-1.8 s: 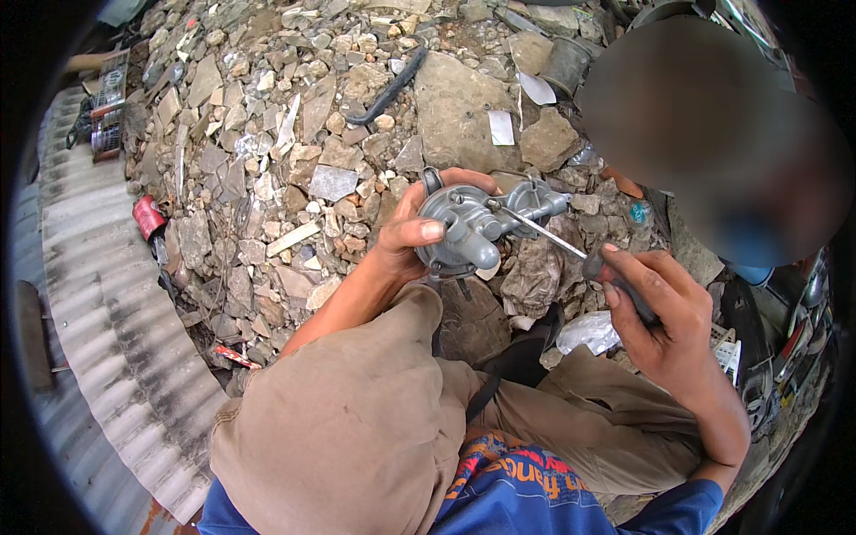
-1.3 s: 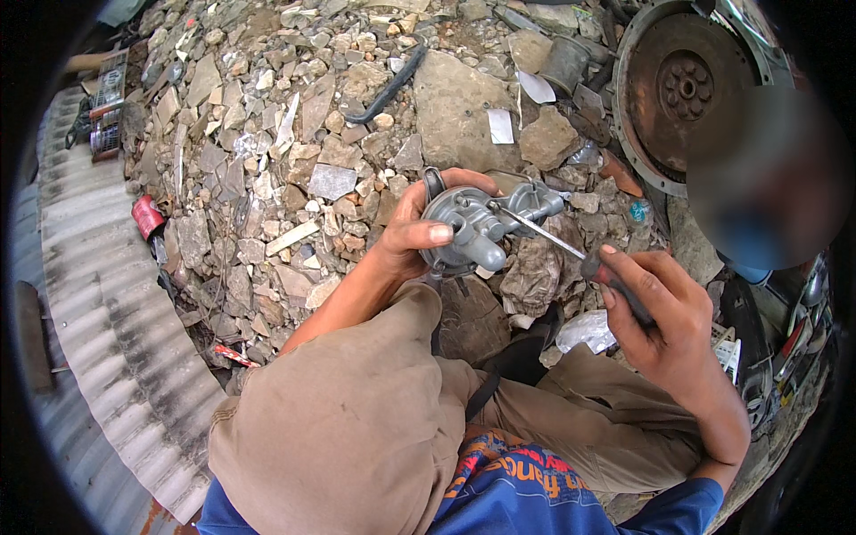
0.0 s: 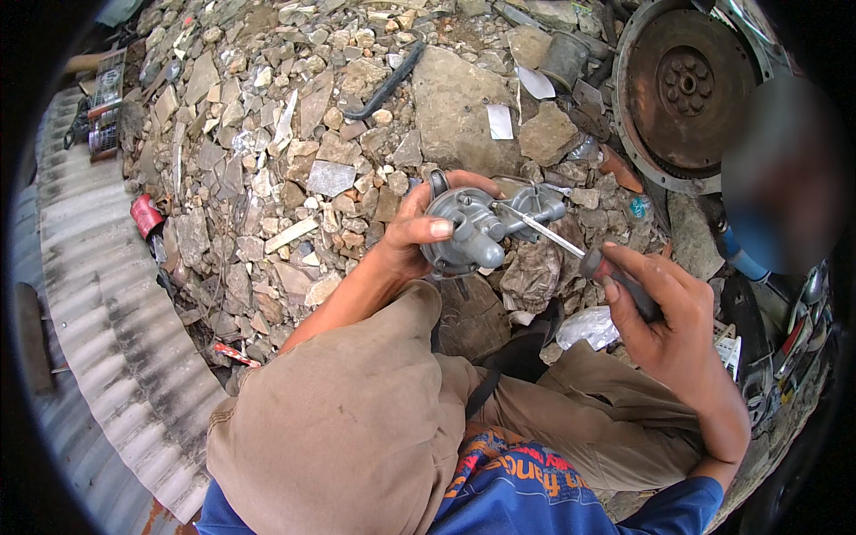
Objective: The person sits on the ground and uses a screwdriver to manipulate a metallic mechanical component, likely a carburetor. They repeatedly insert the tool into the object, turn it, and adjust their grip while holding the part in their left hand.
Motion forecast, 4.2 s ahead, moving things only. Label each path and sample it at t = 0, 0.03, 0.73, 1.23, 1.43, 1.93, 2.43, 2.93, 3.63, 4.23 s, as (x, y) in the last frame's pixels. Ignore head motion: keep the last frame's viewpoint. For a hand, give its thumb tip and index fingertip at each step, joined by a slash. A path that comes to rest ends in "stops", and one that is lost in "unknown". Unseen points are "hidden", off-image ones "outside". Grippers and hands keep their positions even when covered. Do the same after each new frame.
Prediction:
screwdriver with red and black handle: (590, 262) (590, 262) (591, 262) (589, 264) (580, 267) (577, 282) (582, 262) (581, 264) (576, 260) (576, 258)
left hand: (442, 227)/(492, 190) (442, 228)/(492, 190) (435, 219)/(497, 198) (464, 238)/(496, 196) (468, 244)/(491, 192) (469, 274)/(489, 208) (471, 265)/(478, 200) (471, 271)/(477, 210) (470, 269)/(474, 207) (446, 232)/(465, 188)
right hand: (614, 288)/(613, 247) (614, 287)/(613, 248) (619, 267)/(607, 259) (616, 279)/(609, 254) (607, 304)/(602, 253) (597, 329)/(601, 277) (600, 296)/(613, 264) (605, 287)/(619, 271) (585, 276)/(595, 264) (598, 290)/(601, 252)

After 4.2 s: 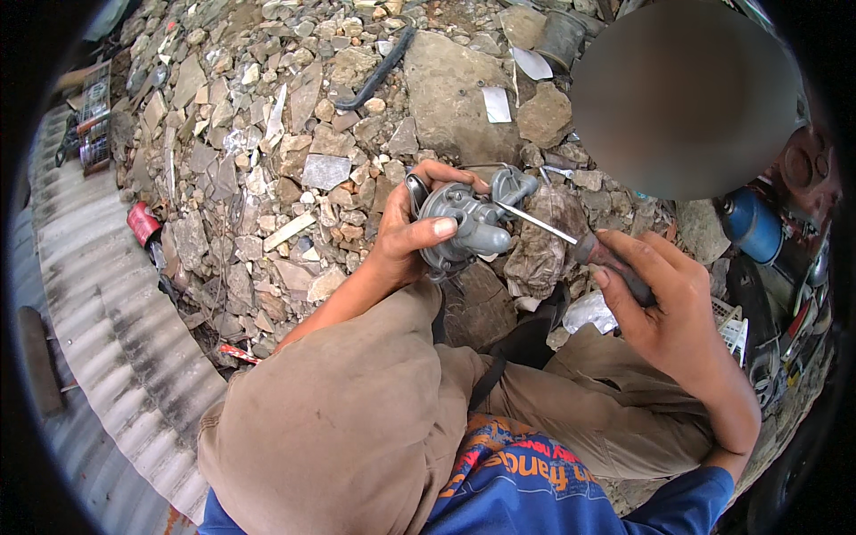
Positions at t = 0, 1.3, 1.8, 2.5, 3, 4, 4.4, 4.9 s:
left hand: (446, 224)/(464, 176) (452, 217)/(465, 176) (453, 219)/(466, 175) (461, 239)/(465, 181) (437, 218)/(462, 174) (451, 229)/(463, 184) (449, 214)/(466, 176) (446, 215)/(466, 179)

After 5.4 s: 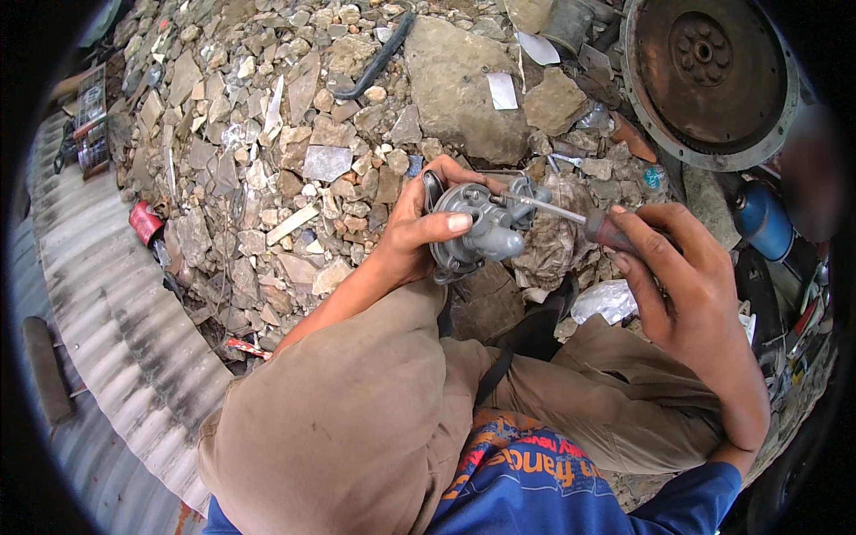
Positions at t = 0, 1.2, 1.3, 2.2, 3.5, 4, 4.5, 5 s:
screwdriver with red and black handle: (593, 225) (589, 230) (588, 238) (587, 241) (579, 243) (580, 246) (583, 253) (581, 254)
left hand: (461, 219)/(475, 177) (451, 217)/(476, 176) (452, 220)/(475, 178) (459, 232)/(466, 185) (473, 239)/(468, 191) (476, 245)/(466, 193) stops
right hand: (629, 264)/(623, 215) (629, 275)/(616, 222) (620, 280)/(611, 228) (605, 266)/(612, 235) (587, 258)/(600, 230) (582, 267)/(601, 250) (580, 256)/(601, 259) (571, 254)/(588, 255)

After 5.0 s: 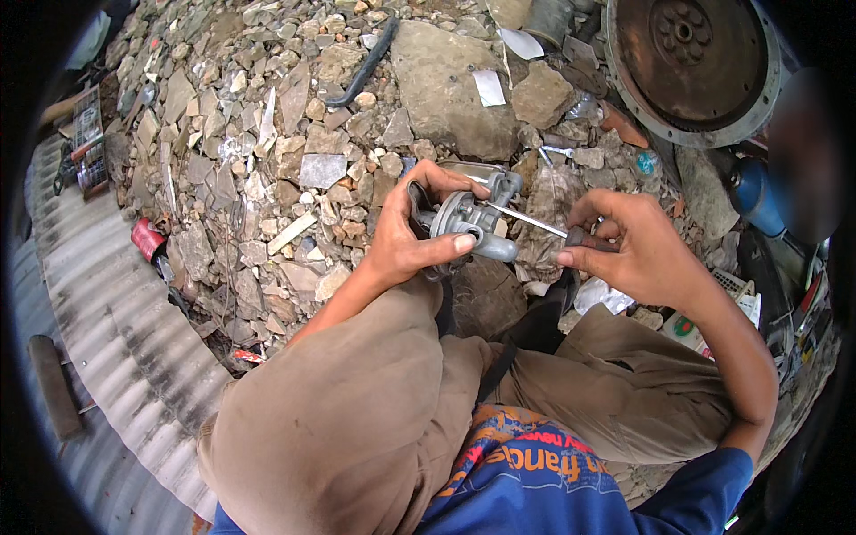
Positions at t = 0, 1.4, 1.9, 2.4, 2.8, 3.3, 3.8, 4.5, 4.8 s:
gray metal carburetor-like part: (472, 221) (473, 230) (471, 234) (473, 232) (473, 223) (472, 219) (462, 186) outside hidden
screwdriver with red and black handle: (574, 239) (550, 223) (545, 239) (546, 241) (569, 250) (568, 273) (568, 181) (754, 87) hidden
left hand: (468, 241)/(458, 192) (444, 225)/(469, 187) (444, 212)/(470, 193) (448, 207)/(470, 192) (470, 233)/(463, 194) (470, 235)/(458, 200) (456, 195)/(447, 170) outside unknown
right hand: (563, 239)/(582, 240) (573, 263)/(553, 213) (582, 284)/(552, 234) (584, 288)/(553, 234) (580, 281)/(580, 235) (565, 254)/(568, 278) (633, 179)/(618, 155) (817, 208)/(805, 133) unknown

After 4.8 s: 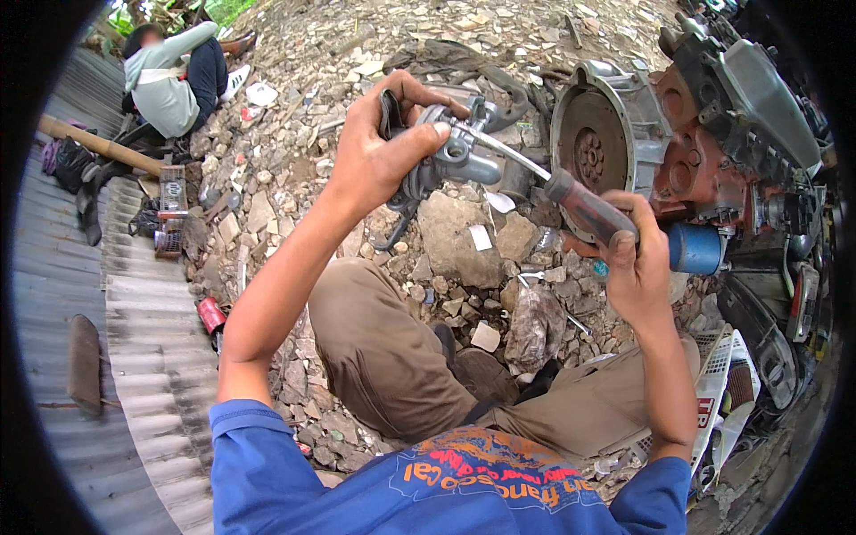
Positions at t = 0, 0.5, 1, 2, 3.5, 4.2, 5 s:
gray metal carburetor-like part: (452, 144) (484, 227) (508, 266) (504, 220) (516, 268) (515, 269) (511, 281)
screwdriver with red and black handle: (558, 185) (565, 243) (633, 276) (549, 247) (590, 294) (595, 285) (588, 319)
small metal screw: hidden hidden hidden hidden hidden (554, 272) (588, 241)
left hand: (440, 134)/(437, 112) (483, 228)/(474, 205) (478, 230)/(508, 227) (462, 148)/(497, 184) (526, 285)/(525, 252) (530, 286)/(532, 264) (512, 303)/(546, 290)
right hand: (611, 230)/(611, 197) (627, 261)/(630, 232) (705, 236)/(679, 229) (532, 254)/(541, 223) (557, 284)/(557, 264) (567, 271)/(565, 262) (604, 246)/(588, 233)

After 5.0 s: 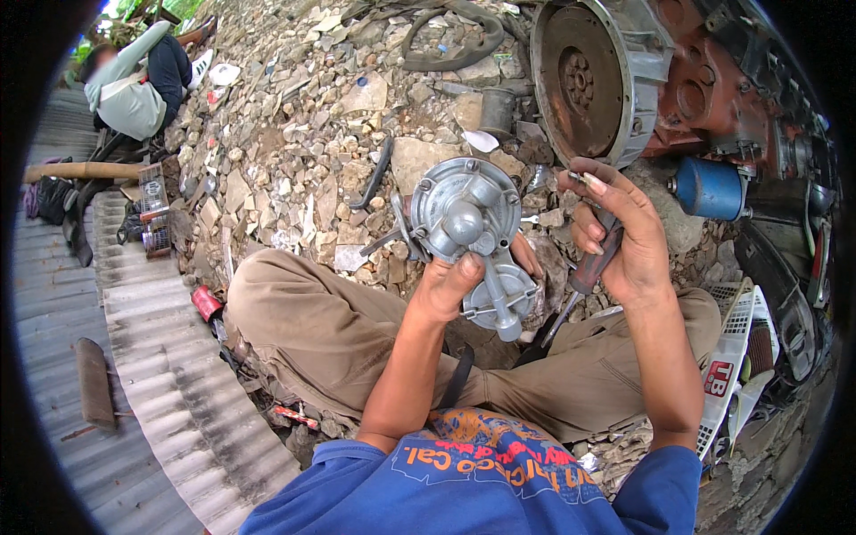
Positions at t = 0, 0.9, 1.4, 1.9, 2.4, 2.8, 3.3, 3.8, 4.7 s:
gray metal carburetor-like part: (472, 235) (428, 205) (390, 227) (400, 263) (421, 236) (444, 223) (444, 227) (459, 222) (450, 228)
screwdriver with red and black handle: (583, 281) (568, 275) (485, 197) (488, 186) (491, 171) (555, 196) (541, 208) (521, 226) (541, 204)
small metal screw: (576, 177) (547, 182) hidden hidden hidden hidden hidden hidden hidden
left hand: (470, 267)/(525, 244) (405, 198)/(470, 206) (365, 225)/(425, 217) (391, 262)/(426, 253) (451, 262)/(460, 232) (477, 254)/(485, 208) (488, 258)/(477, 208) (501, 256)/(472, 210) (489, 257)/(468, 212)
right hand: (600, 183)/(577, 166) (559, 188)/(549, 186) (479, 205)/(483, 201) (456, 212)/(458, 208) (474, 131)/(479, 128) (626, 149)/(631, 135) (614, 174)/(620, 154) (548, 220)/(564, 201) (558, 160)/(565, 156)

